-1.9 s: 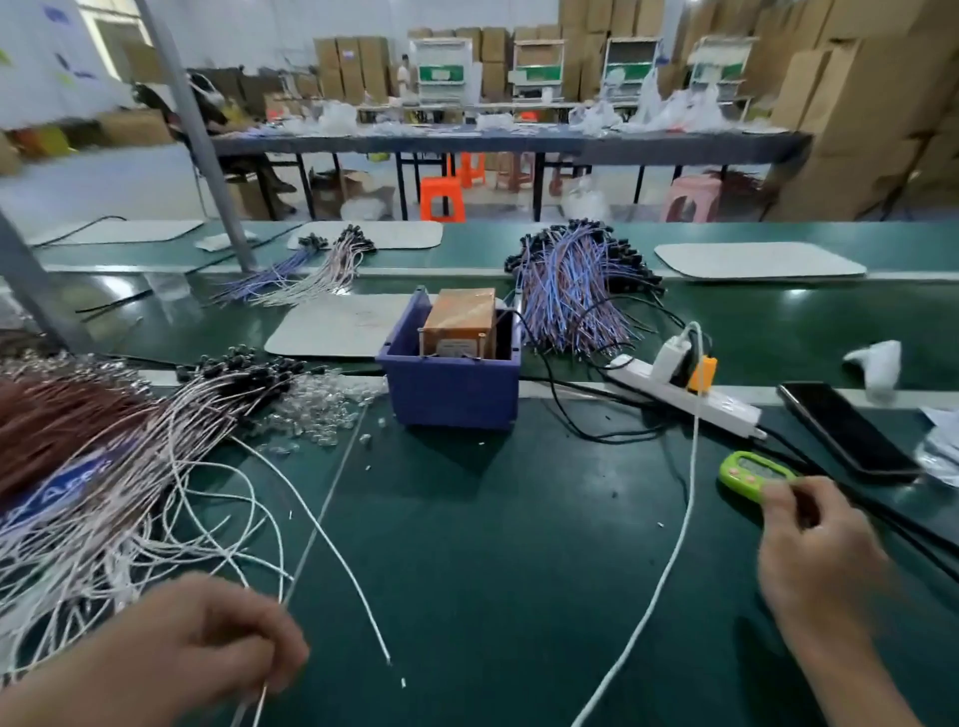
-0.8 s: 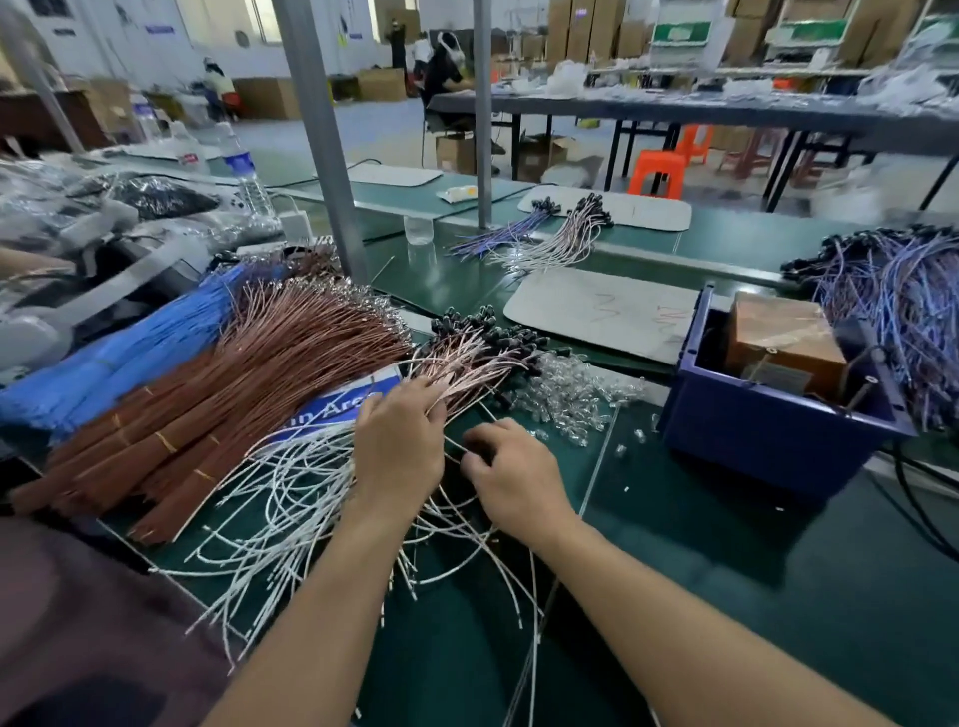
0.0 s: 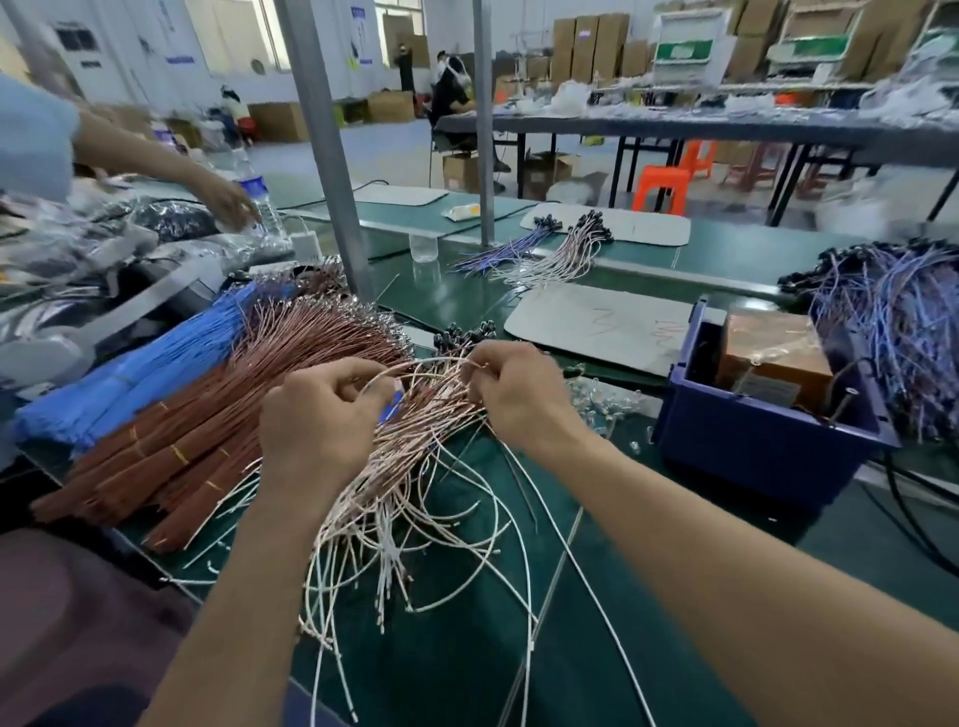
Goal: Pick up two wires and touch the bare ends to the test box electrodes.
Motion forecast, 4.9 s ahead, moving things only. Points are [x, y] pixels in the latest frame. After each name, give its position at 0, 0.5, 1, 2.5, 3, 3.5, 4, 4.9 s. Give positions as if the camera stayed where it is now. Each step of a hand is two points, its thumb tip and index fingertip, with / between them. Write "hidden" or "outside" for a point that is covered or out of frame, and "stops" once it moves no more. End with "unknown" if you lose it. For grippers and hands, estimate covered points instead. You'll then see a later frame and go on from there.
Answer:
white and brown wire pair with black socket: [427, 361] [563, 450] [789, 579] [759, 709] [744, 683] [776, 683] [766, 685] [767, 675]
left hand: [391, 370]/[378, 367] [420, 366]/[394, 363] [561, 433]/[576, 417] [737, 560]/[749, 566] [714, 555]/[717, 551] [718, 523]/[745, 529] [701, 550]/[712, 490] [737, 593]/[764, 547]
right hand: [482, 369]/[466, 389] [687, 522]/[666, 553] [855, 629]/[795, 654] [750, 617]/[740, 659] [739, 581]/[743, 607] [778, 562]/[779, 577] [779, 566]/[786, 586] [745, 562]/[757, 580]

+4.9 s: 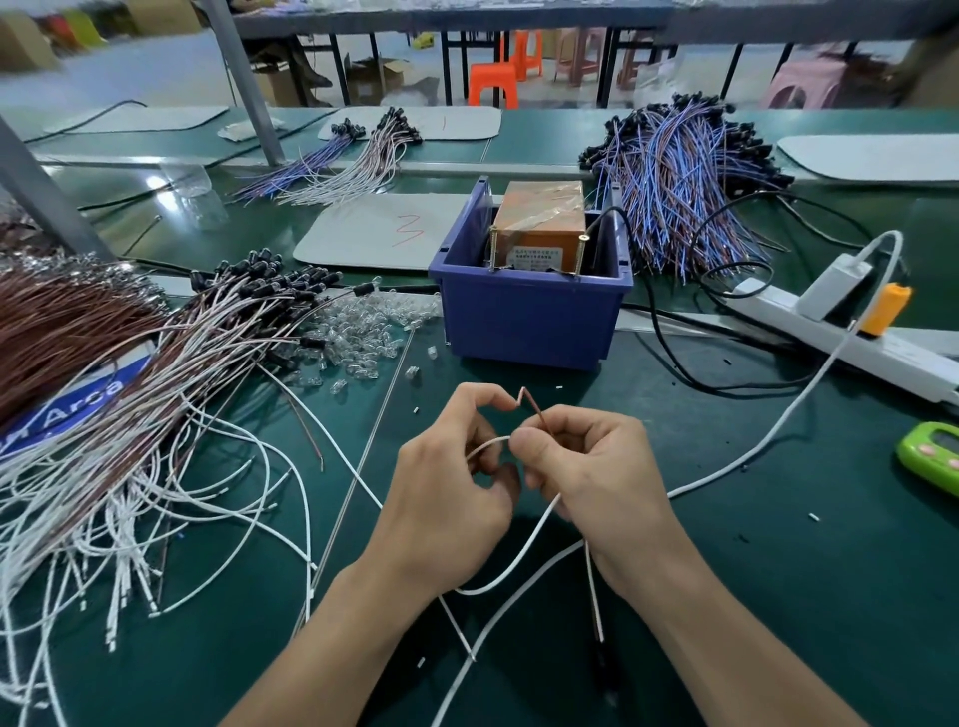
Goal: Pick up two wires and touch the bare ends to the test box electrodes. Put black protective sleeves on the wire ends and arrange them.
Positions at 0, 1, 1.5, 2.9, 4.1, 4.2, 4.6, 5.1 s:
white and brown wire pair with black socket: [532, 537] [555, 469] [566, 396] [573, 382] [701, 469] [781, 495] [909, 594] outside
left hand: [511, 469]/[519, 418] [437, 409]/[448, 382] [454, 292]/[449, 302] [452, 286]/[450, 299] [508, 286]/[489, 250] [755, 375]/[755, 321] [840, 576]/[847, 555] [882, 557]/[829, 561]
right hand: [511, 437]/[512, 452] [604, 407]/[597, 402] [601, 320]/[605, 336] [607, 298]/[606, 323] [721, 472]/[724, 468] [779, 462]/[784, 464] [904, 621]/[894, 620] outside

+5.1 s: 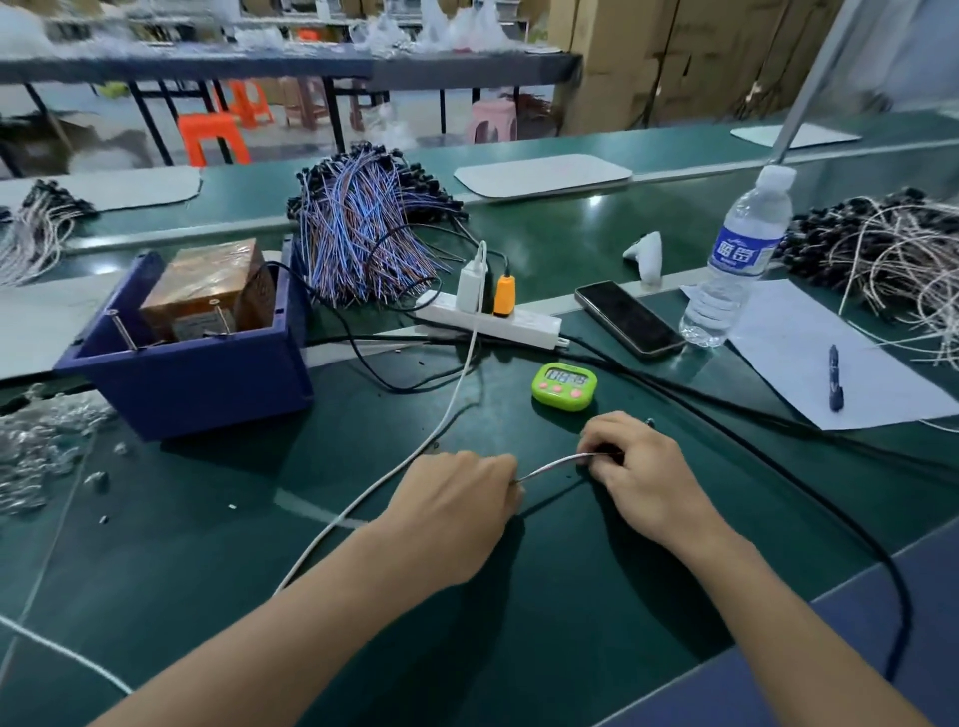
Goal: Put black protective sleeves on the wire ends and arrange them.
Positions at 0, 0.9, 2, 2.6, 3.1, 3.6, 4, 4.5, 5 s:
green digital timer: [563, 387] [563, 387] [395, 402] stops
white and brown wire pair with black socket: [554, 463] [577, 483] [485, 508] stops
white and brown wire pair with black socket: hidden hidden hidden hidden outside [206, 496] [266, 542] [208, 491] [259, 458]
left hand: [515, 472]/[488, 491] [516, 489]/[522, 496] [113, 491]/[114, 504] outside outside [128, 469]/[146, 442] [203, 490]/[226, 474] [63, 462]/[70, 449] [172, 459]/[149, 525]
right hand: [597, 468]/[583, 466] [594, 397]/[560, 352] [195, 518]/[154, 533] outside outside [264, 530]/[246, 535] [213, 521]/[201, 499] [272, 523]/[252, 539] [275, 428]/[234, 444]

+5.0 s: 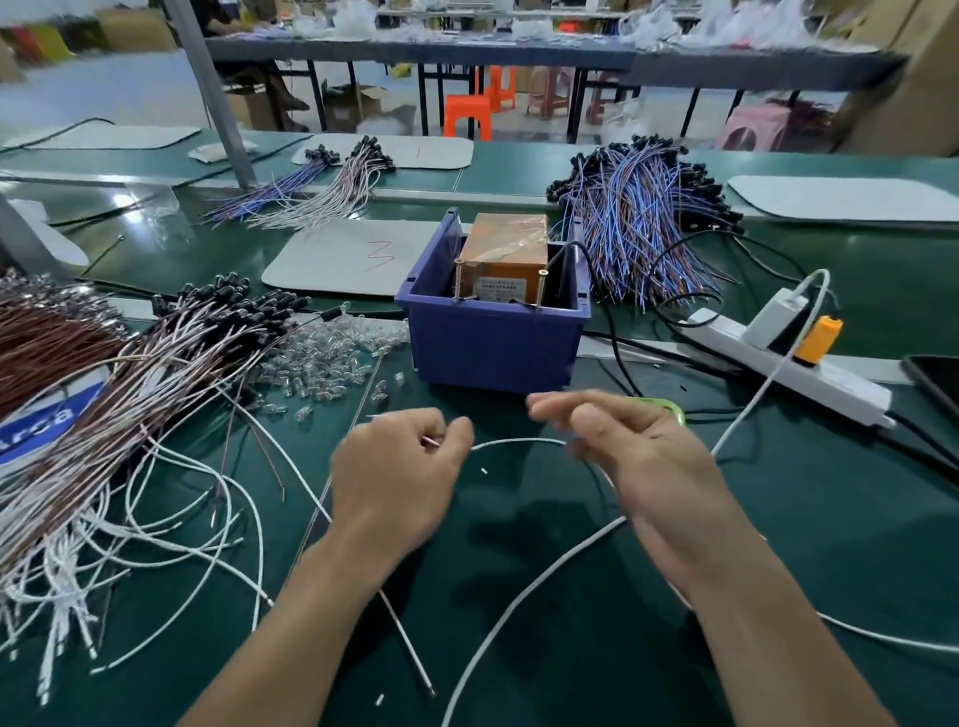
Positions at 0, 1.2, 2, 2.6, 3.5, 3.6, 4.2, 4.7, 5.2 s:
white and brown wire pair with black socket: [539, 441] [611, 591] [626, 496] [486, 453] [509, 435] [510, 423] [540, 407] stops
left hand: [460, 410]/[427, 462] [485, 428]/[487, 413] [491, 408]/[503, 406] [487, 409]/[505, 413] [432, 398]/[477, 396] [424, 385]/[466, 382] [439, 322]/[443, 345] [448, 319]/[453, 340] [454, 315]/[459, 340]
right hand: [566, 417]/[535, 421] [524, 415]/[503, 434] [498, 411]/[470, 424] [510, 425]/[491, 427] [535, 408]/[526, 424] [541, 393]/[532, 408] [567, 315]/[556, 330] stops

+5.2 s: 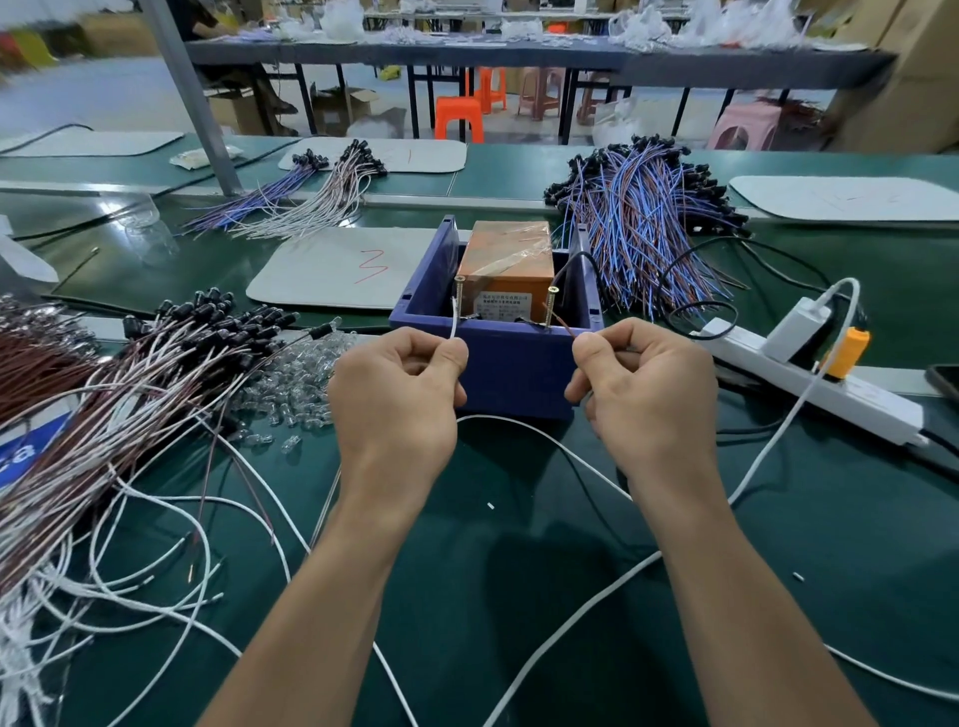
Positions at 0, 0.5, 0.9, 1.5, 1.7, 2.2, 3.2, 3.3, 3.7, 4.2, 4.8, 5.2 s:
white and brown wire pair with black socket: [554, 442] [557, 446] [559, 446] [606, 438] [601, 446] [586, 461] [602, 450] stops
left hand: [455, 336]/[462, 364] [457, 348]/[462, 374] [458, 347]/[462, 373] [457, 343]/[461, 367] [452, 341]/[462, 363] [425, 363]/[443, 382] [448, 340]/[459, 364] [448, 339]/[459, 363] [450, 341]/[461, 366] [445, 340]/[457, 365] [438, 341]/[452, 368] [448, 340]/[461, 366]
right hand: [585, 335]/[573, 353] [593, 339]/[581, 370] [590, 336]/[584, 369] [635, 322]/[640, 338] [607, 357]/[604, 362] [587, 395]/[584, 392] [603, 325]/[595, 328] [601, 324]/[597, 326] [600, 329]/[599, 329] [600, 324]/[598, 326] [612, 326]/[609, 330] [598, 328]/[595, 328]

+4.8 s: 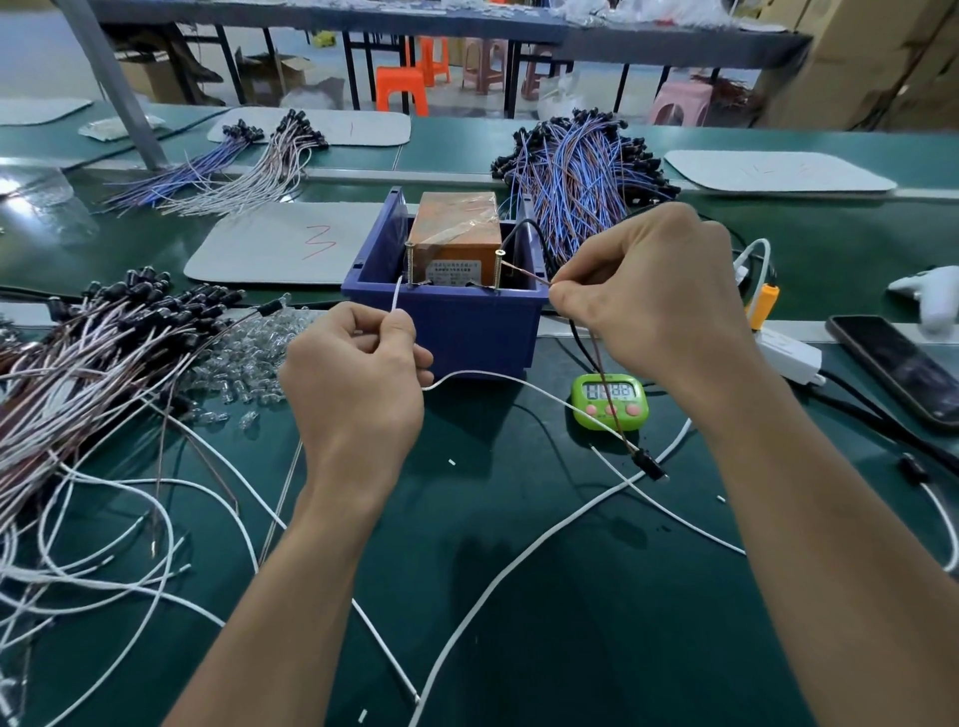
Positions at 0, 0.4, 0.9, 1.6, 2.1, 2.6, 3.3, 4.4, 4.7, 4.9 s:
white and brown wire pair with black socket: [550, 396] [546, 401] [569, 375] [399, 507] [445, 450] [599, 459] [560, 412] [636, 421] stops
left hand: [392, 306]/[406, 330] [402, 304]/[415, 328] [473, 274]/[480, 301] [466, 115]/[463, 148] [313, 95]/[362, 116] [469, 484]/[495, 464] [476, 442]/[453, 435] [460, 451]/[457, 459] [468, 437]/[441, 484] [463, 425]/[464, 471]
right hand: [554, 284]/[552, 287] [543, 287]/[539, 287] [543, 317]/[548, 315] [434, 336]/[442, 338] [382, 372]/[388, 380] [691, 317]/[689, 347] [530, 402]/[571, 400] [477, 451]/[465, 461] [466, 450]/[457, 468] [465, 469]/[451, 476]

